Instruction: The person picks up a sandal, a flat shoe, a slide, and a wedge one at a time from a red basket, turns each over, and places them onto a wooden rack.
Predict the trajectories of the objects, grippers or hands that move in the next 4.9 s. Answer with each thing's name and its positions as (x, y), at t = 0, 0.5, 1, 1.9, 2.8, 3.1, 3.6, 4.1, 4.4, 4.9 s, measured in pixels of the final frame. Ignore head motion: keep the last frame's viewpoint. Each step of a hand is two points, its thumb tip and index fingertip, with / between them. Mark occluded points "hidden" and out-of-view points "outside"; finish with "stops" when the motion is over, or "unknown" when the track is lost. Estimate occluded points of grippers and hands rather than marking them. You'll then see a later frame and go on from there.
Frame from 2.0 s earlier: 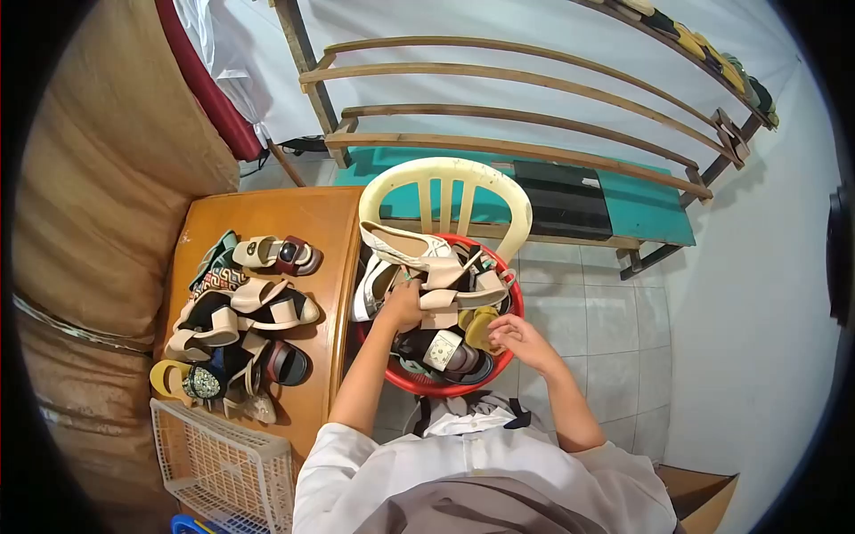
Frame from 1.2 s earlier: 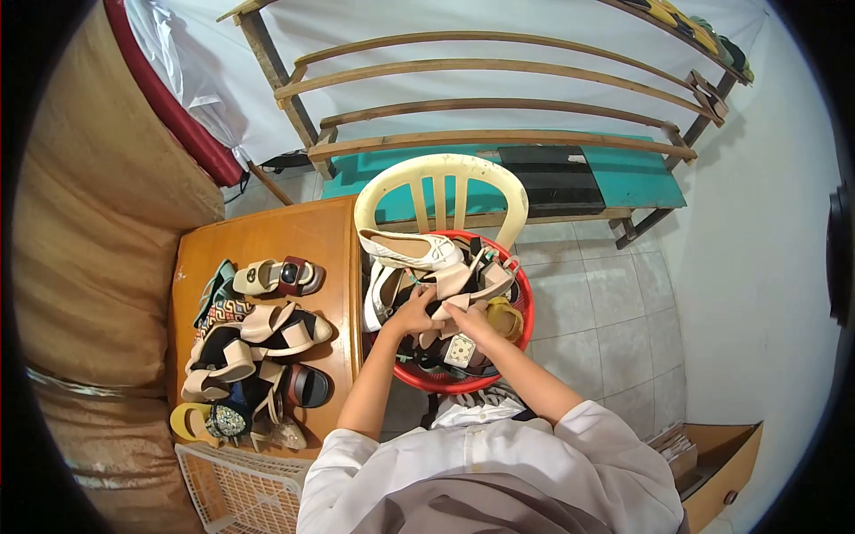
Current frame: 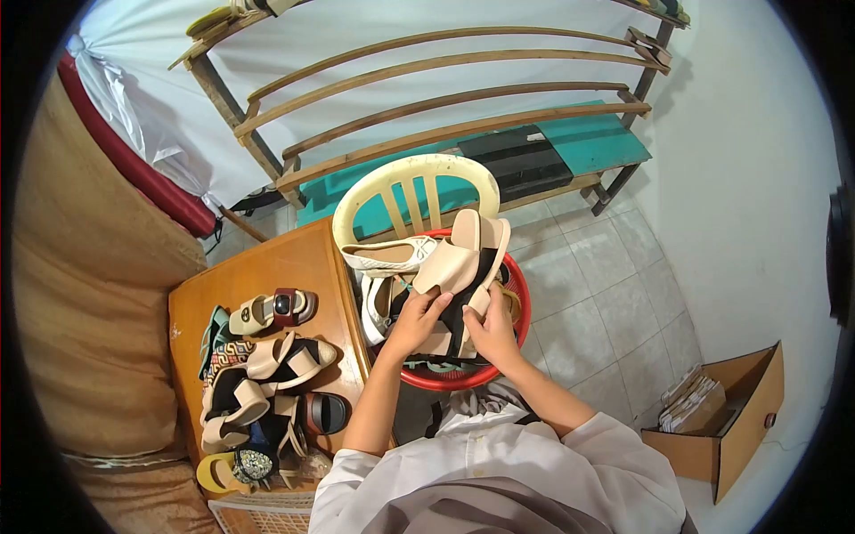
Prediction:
pair of beige block-heel sandals: (461, 274) (520, 266) (629, 247) (661, 173) (660, 98) (663, 84) (649, 56) (640, 45) stops
left hand: (447, 297)/(443, 302) (500, 279)/(505, 279) (618, 248)/(619, 246) (655, 174)/(658, 177) (664, 95)/(661, 96) (667, 78)/(663, 78) (655, 51)/(652, 49) (641, 35)/(636, 35) stops
right hand: (467, 309)/(487, 279) (535, 300)/(556, 268) (656, 270)/(664, 249) (687, 189)/(690, 174) (680, 105)/(674, 100) (684, 92)/(674, 88) (670, 61)/(658, 63) (658, 43)/(647, 45) stops

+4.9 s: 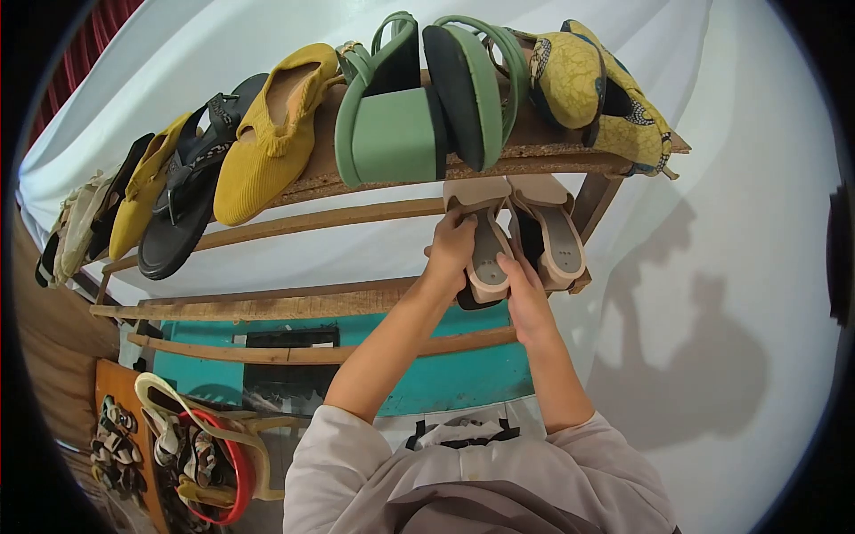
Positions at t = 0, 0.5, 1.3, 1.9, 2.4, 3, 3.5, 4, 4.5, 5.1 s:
pair of yellow slingback flats: (204, 490) (204, 490) (204, 490) (204, 490) (204, 490) (204, 490) (206, 492) (198, 492) (154, 486) (152, 481)
left hand: (472, 216)/(474, 211) (476, 219)/(479, 210) (386, 339)/(381, 337) (255, 530)/(255, 531) outside (187, 518)/(176, 512) (190, 490)/(180, 473) (181, 489)/(178, 480) (135, 483)/(130, 474) (132, 483)/(129, 472)
right hand: (506, 251)/(500, 239) (499, 262)/(517, 227) (442, 336)/(439, 334) (268, 517)/(258, 516) outside (151, 496)/(148, 495) (144, 474)/(141, 471) (146, 479)/(144, 476) (148, 478)/(145, 465) (139, 470)/(146, 462)

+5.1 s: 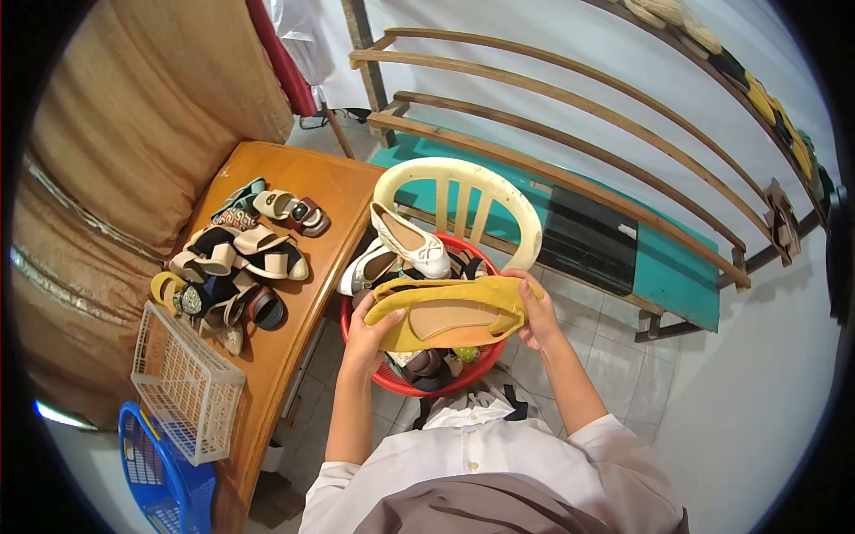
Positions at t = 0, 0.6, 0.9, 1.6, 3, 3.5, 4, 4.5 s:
pair of yellow slingback flats: (446, 312) (577, 268) (647, 290) (721, 298) (767, 204) stops
left hand: (403, 313)/(394, 290) (538, 283)/(527, 263) (626, 310)/(613, 295) (714, 324)/(707, 301) (774, 213)/(764, 205) (777, 213)/(766, 209) (767, 225)/(766, 218) (715, 289)/(714, 287)
right hand: (526, 280)/(505, 272) (644, 335)/(604, 292) (663, 341)/(664, 308) (725, 319)/(717, 307) (776, 219)/(771, 217) (769, 230)/(776, 223) (774, 235)/(778, 231) (729, 274)/(732, 271)

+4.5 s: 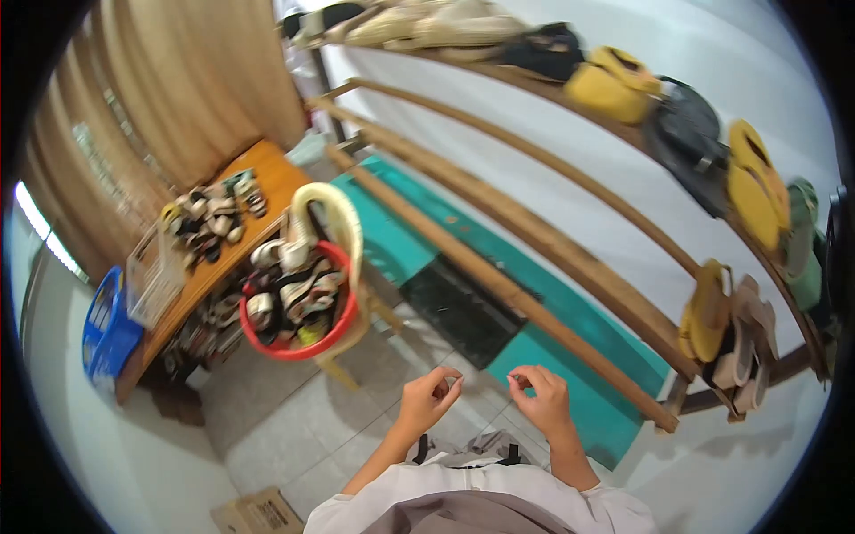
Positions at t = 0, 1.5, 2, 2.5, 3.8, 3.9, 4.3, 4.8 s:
pair of brown slides with black and cream straps: (263, 307) (263, 307) (264, 302) (263, 301) (283, 319) (305, 335) (461, 415) (573, 361)
left hand: (461, 382)/(456, 378) (253, 318)/(245, 321) (255, 300)/(261, 305) (255, 296)/(261, 296) (249, 246)/(265, 252) (272, 263)/(288, 277) (385, 456)/(421, 388) (537, 409)/(561, 339)
right hand: (512, 380)/(516, 377) (252, 268)/(251, 263) (240, 266)/(241, 260) (235, 284)/(236, 280) (272, 378)/(307, 352) (290, 396)/(330, 369) (401, 477)/(441, 450) (492, 427)/(583, 421)

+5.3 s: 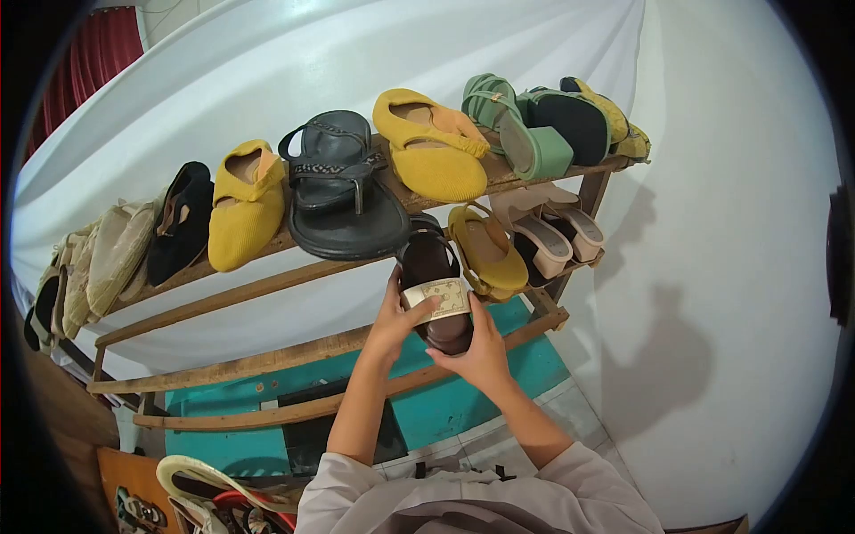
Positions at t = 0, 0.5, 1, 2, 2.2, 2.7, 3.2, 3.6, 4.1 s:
left hand: (438, 299)/(407, 267) (441, 278)/(417, 262) (424, 319)/(410, 309) outside outside outside unknown
right hand: (431, 353)/(475, 291) (434, 333)/(471, 275) (470, 346)/(476, 320) outside/(372, 532) outside outside (213, 528)/(219, 529) (204, 527)/(219, 529) (205, 530)/(209, 528)

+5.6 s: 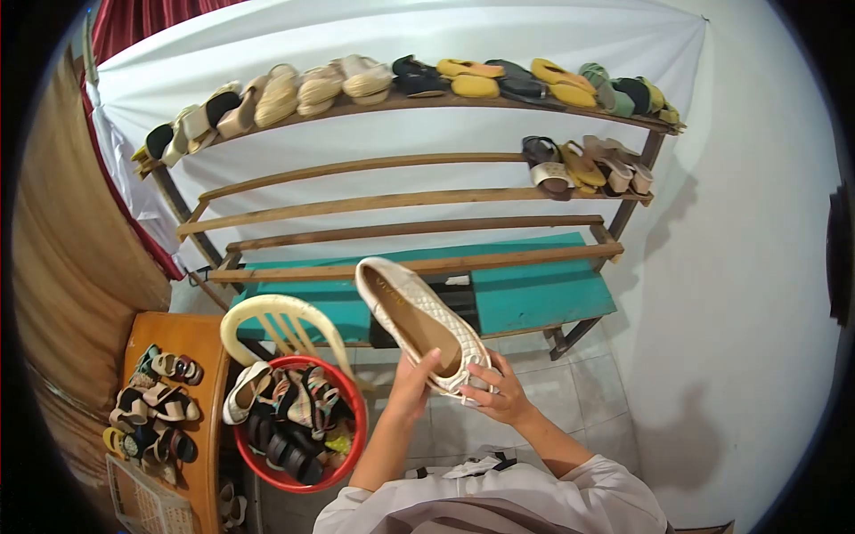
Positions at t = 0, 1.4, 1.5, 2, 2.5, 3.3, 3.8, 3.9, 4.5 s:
white ballet flat with bow: (425, 328) (510, 162) stops
left hand: (437, 352)/(429, 332) (507, 161)/(504, 175) (507, 163)/(505, 174) (505, 163)/(505, 174) (484, 246)/(482, 249) (368, 431)/(369, 431) (276, 501)/(279, 503) (278, 500)/(281, 501) (269, 499)/(271, 500)
right hand: (464, 399)/(461, 390) (506, 196)/(513, 169) (506, 194)/(514, 167) (509, 195)/(514, 167) (530, 240)/(538, 218) (386, 401)/(381, 392) (293, 461)/(290, 456) (282, 457)/(279, 453) (245, 404)/(225, 391)

